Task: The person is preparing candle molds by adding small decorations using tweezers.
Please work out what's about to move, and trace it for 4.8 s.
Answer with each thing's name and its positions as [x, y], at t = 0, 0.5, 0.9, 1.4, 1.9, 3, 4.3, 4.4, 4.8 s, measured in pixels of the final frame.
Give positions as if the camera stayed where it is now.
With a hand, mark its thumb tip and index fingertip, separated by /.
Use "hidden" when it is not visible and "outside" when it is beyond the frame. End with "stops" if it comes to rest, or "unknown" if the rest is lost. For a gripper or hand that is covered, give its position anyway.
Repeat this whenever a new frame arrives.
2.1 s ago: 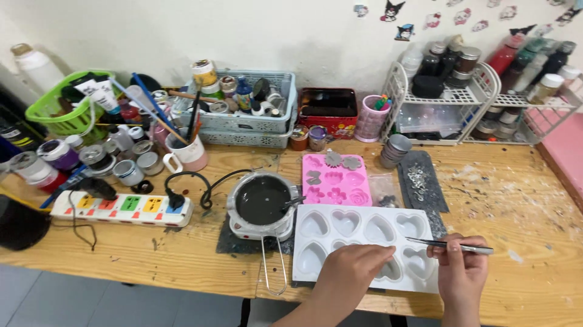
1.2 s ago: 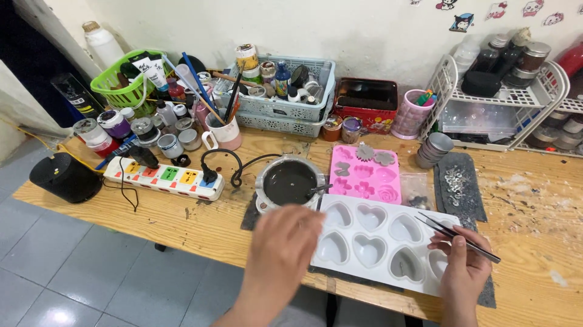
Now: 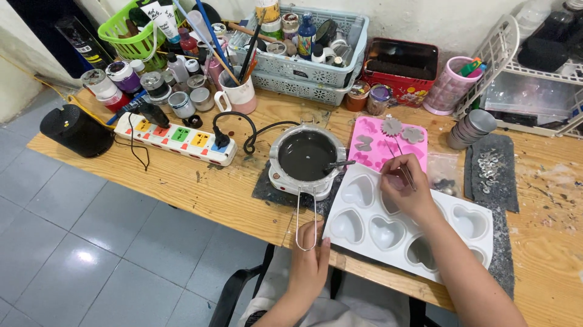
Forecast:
metal tweezers: [403, 165] [403, 162] [403, 169] [386, 184] [379, 189] [353, 172] [395, 196] [395, 196] [393, 212]
left hand: [327, 241]/[318, 222] [333, 233]/[325, 225] [337, 235]/[327, 217] [368, 235]/[361, 207] [369, 234]/[362, 207] [347, 246]/[350, 227] [336, 231]/[333, 219] [335, 232]/[334, 219] [337, 232]/[338, 217]
right hand: [381, 180]/[394, 168] [383, 178]/[399, 166] [405, 172]/[400, 154] [380, 179]/[378, 182] [370, 193]/[373, 186] [342, 176]/[348, 169] [390, 200]/[392, 195] [392, 198]/[394, 195] [390, 209]/[396, 209]

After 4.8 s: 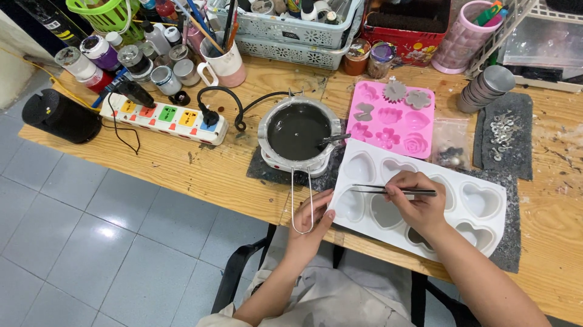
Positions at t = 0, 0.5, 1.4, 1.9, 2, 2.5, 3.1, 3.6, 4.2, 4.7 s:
metal tweezers: [393, 190] [382, 200] [381, 197] [385, 194] [383, 195] [382, 194] [405, 181] [396, 150] [369, 131] [542, 216]
white silicone heart mold: [413, 200] [414, 201] [415, 201] [414, 202] [414, 202] [414, 202] [415, 204] [414, 215] stops
left hand: [332, 213]/[333, 197] [337, 216]/[334, 201] [335, 213]/[333, 199] [333, 213]/[331, 199] [334, 213]/[332, 199] [334, 212]/[332, 198] [323, 213]/[321, 197] [277, 187]/[274, 169] [299, 150]/[300, 143] [315, 221]/[318, 203]
right hand: [389, 186]/[396, 186] [374, 200]/[383, 199] [375, 195]/[386, 196] [382, 191]/[391, 193] [379, 193]/[388, 193] [377, 192]/[386, 192] [403, 177]/[410, 179] [390, 144]/[403, 144] [361, 127]/[372, 127] [534, 206]/[523, 199]

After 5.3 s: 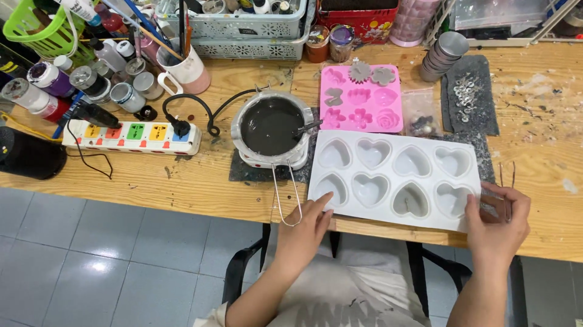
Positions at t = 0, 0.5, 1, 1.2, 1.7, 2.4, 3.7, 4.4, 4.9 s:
metal tweezers: [507, 191] [472, 206] [393, 229] [395, 232] [373, 234] [365, 242] [373, 232] [372, 221] [371, 213]
left hand: [332, 215]/[330, 197] [336, 215]/[332, 200] [338, 215]/[334, 208] [339, 214]/[336, 212] [343, 218]/[336, 216] [339, 213]/[332, 218] [351, 198]/[347, 195] [352, 196]/[349, 195] [352, 197]/[350, 199]
right hand: [466, 197]/[494, 193] [467, 204]/[465, 193] [393, 230]/[392, 225] [392, 233]/[396, 227] [368, 225]/[375, 231] [354, 236]/[370, 244] [362, 230]/[373, 230] [360, 220]/[372, 220] [361, 210]/[370, 209]

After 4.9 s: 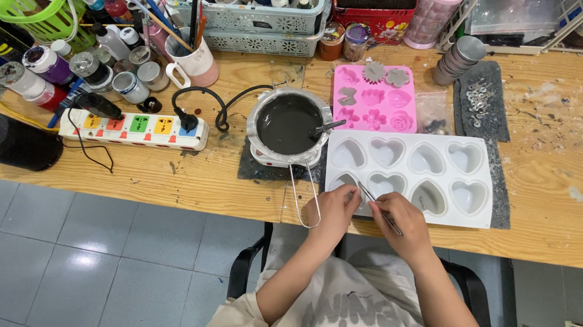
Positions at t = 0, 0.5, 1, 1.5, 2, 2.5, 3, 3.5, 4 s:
metal tweezers: [380, 209] [372, 196] [378, 187] [422, 165] [370, 122] [382, 102] [413, 99] [408, 110] [400, 115]
white silicone heart mold: [407, 176] [406, 177] [405, 180] [410, 199] stops
left hand: [360, 193]/[357, 195] [360, 195]/[356, 195] [360, 197]/[355, 196] [296, 224]/[295, 214] [304, 149]/[296, 122] [286, 127]/[282, 122] [299, 120]/[296, 102] [354, 133]/[349, 121] [340, 137]/[337, 131]
right hand: [370, 206]/[379, 204] [364, 195]/[371, 193] [372, 183]/[379, 187] [430, 151]/[435, 163] [373, 105]/[381, 118] [380, 88]/[390, 102] [418, 77]/[424, 96] [407, 89]/[419, 109] [394, 108]/[405, 115]

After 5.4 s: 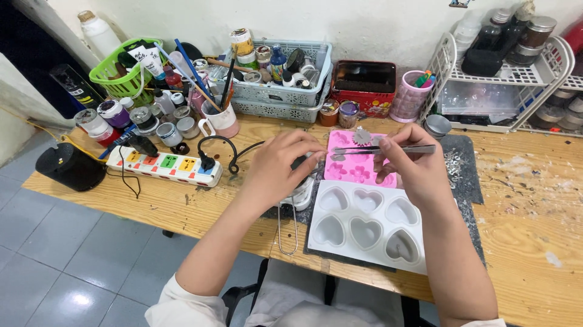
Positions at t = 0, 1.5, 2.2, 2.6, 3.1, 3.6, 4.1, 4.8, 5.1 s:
metal tweezers: [383, 150] [364, 165] [376, 160] [380, 158] [474, 226] [471, 243] [465, 232] [477, 238] [477, 238]
white silicone heart mold: [383, 225] [383, 225] [383, 225] [383, 225] [383, 225] [402, 227] [398, 221] stops
left hand: [320, 162]/[322, 152] [322, 166]/[317, 162] [296, 169]/[294, 164] [286, 172]/[285, 167] [343, 218]/[342, 212] [392, 248]/[394, 231] [393, 251]/[405, 234] [402, 264]/[408, 247] [402, 258]/[404, 245]
right hand: [386, 139]/[394, 147] [360, 171]/[363, 165] [375, 165]/[381, 161] [380, 164]/[387, 158] [461, 226]/[462, 222] [471, 251]/[475, 240] [457, 240]/[465, 224] [500, 249]/[500, 256] [453, 269]/[432, 272]

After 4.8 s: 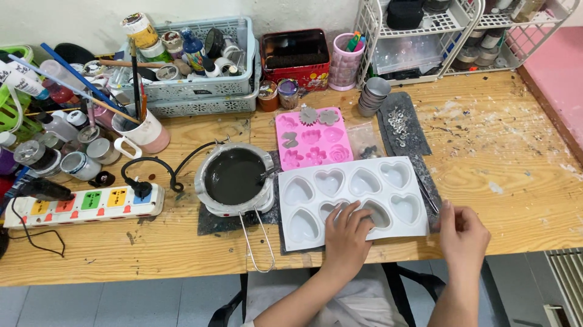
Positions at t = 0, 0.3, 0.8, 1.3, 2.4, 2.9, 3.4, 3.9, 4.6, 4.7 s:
metal melting pot with wire handle: [234, 176] [234, 176] [234, 176] [234, 176] [234, 176] [242, 176] [246, 177] [248, 176] stops
dark metal stirring spoon: [269, 172] [269, 172] [269, 172] [269, 172] [269, 172] [269, 172] [248, 170] [268, 176] [274, 168] [273, 168]
left hand: [369, 242]/[371, 227] [367, 238]/[367, 227] [376, 230]/[371, 215] [378, 225]/[369, 207] [327, 239]/[324, 229] [230, 228]/[275, 221] [256, 231]/[275, 230] [260, 230]/[277, 228] [262, 230]/[279, 229] [264, 230]/[281, 229]
right hand: [448, 203]/[449, 208] [413, 231]/[395, 237] [391, 222]/[409, 204] [395, 222]/[405, 205] [374, 216]/[368, 214] [318, 173]/[320, 166] [260, 169]/[252, 163] [276, 169]/[271, 168] [289, 153]/[284, 156] [287, 154]/[283, 155]

